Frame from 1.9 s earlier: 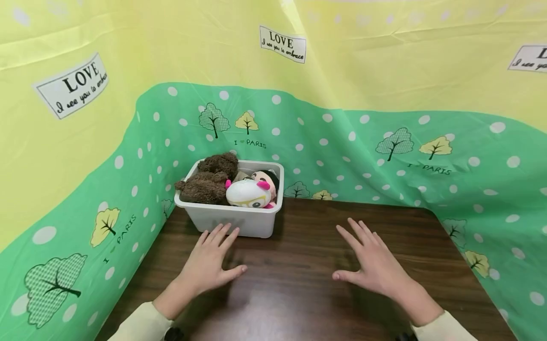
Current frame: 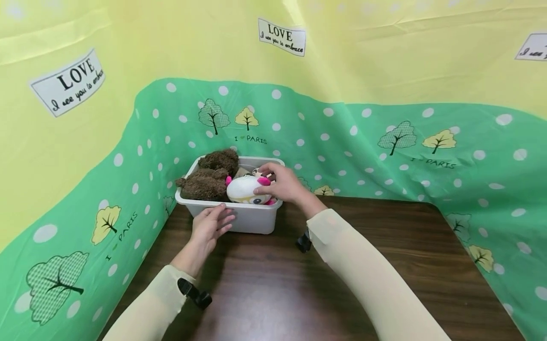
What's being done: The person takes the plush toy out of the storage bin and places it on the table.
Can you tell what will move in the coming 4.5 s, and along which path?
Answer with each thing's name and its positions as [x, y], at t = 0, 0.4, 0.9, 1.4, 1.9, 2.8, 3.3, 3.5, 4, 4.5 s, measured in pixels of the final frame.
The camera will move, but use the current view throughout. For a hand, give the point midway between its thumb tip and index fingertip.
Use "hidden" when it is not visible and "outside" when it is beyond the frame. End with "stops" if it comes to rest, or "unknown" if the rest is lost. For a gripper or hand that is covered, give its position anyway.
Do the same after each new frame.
pink and white plush panda with glasses: [249, 189] [249, 190] [249, 190] [251, 187] [257, 173] [312, 163] [315, 182] stops
right hand: [264, 182] [264, 186] [263, 188] [266, 180] [277, 161] [341, 152] [342, 171] stops

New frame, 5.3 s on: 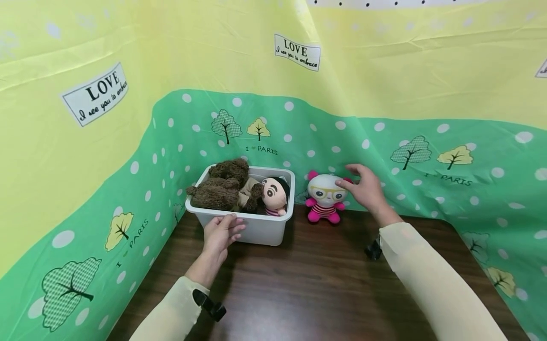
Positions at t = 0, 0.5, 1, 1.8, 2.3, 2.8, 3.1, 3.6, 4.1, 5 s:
Shin-chan plush doll in striped shirt: [274, 195] [274, 195] [275, 196] [273, 197] [273, 196] [274, 188] [276, 182] [295, 174] [329, 186] [372, 212]
right hand: [350, 175] [309, 173] [283, 177] [277, 186] [281, 184] [284, 171] [291, 162] [314, 152] [350, 162] [395, 194]

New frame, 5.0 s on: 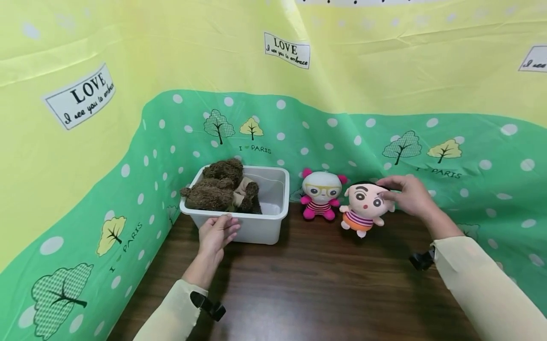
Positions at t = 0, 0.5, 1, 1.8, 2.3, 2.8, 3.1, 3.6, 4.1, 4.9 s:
right hand: [388, 189] [388, 191] [388, 189] [386, 188] [379, 183] [340, 177] [303, 176] [251, 182] [222, 191] [221, 191]

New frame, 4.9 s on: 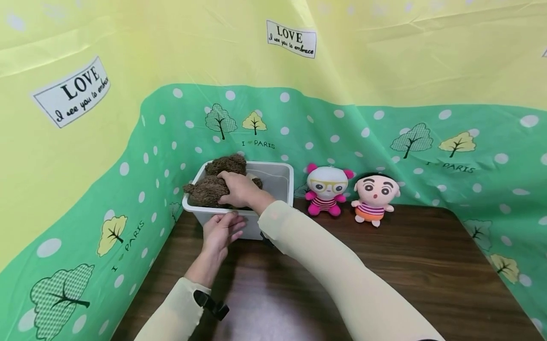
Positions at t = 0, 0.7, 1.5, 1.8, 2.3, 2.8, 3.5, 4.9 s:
brown teddy bear in beige shirt: [215, 193] [216, 190] [219, 185] [220, 180] [235, 165] [266, 156] [332, 181] [330, 231]
right hand: [224, 188] [230, 181] [234, 171] [235, 161] [255, 136] [295, 112] [366, 140] [360, 212]

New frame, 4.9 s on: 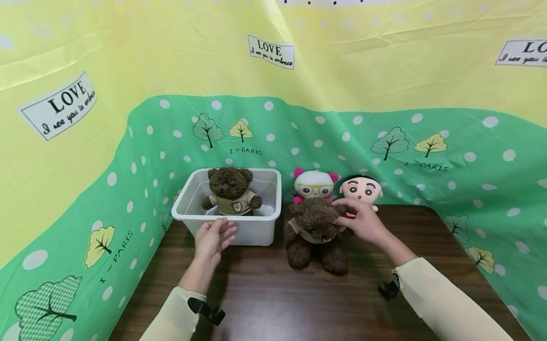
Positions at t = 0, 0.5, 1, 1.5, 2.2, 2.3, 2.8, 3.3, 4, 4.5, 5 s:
brown teddy bear in beige shirt: [316, 231] [315, 234] [314, 233] [316, 228] [315, 227] [314, 227] [310, 220] stops
right hand: [344, 212] [340, 221] [340, 222] [339, 200] [337, 195] [336, 194] [331, 181] [293, 171] [249, 176] [242, 177] [238, 181]

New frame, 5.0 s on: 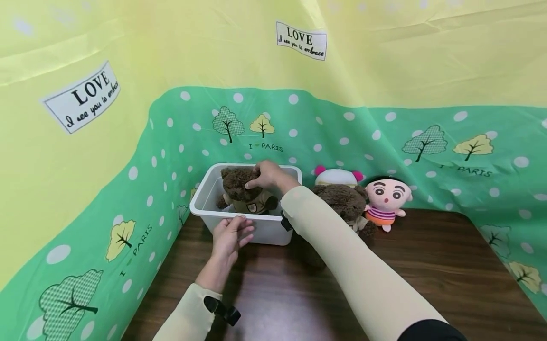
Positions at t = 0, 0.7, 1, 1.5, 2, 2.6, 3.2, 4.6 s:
brown teddy bear in beige shirt: [245, 192] [242, 194] [241, 193] [242, 191] [249, 185] [255, 174] [274, 163] [412, 226]
right hand: [258, 179] [256, 183] [254, 181] [256, 176] [265, 166] [278, 147] [304, 123] [467, 194]

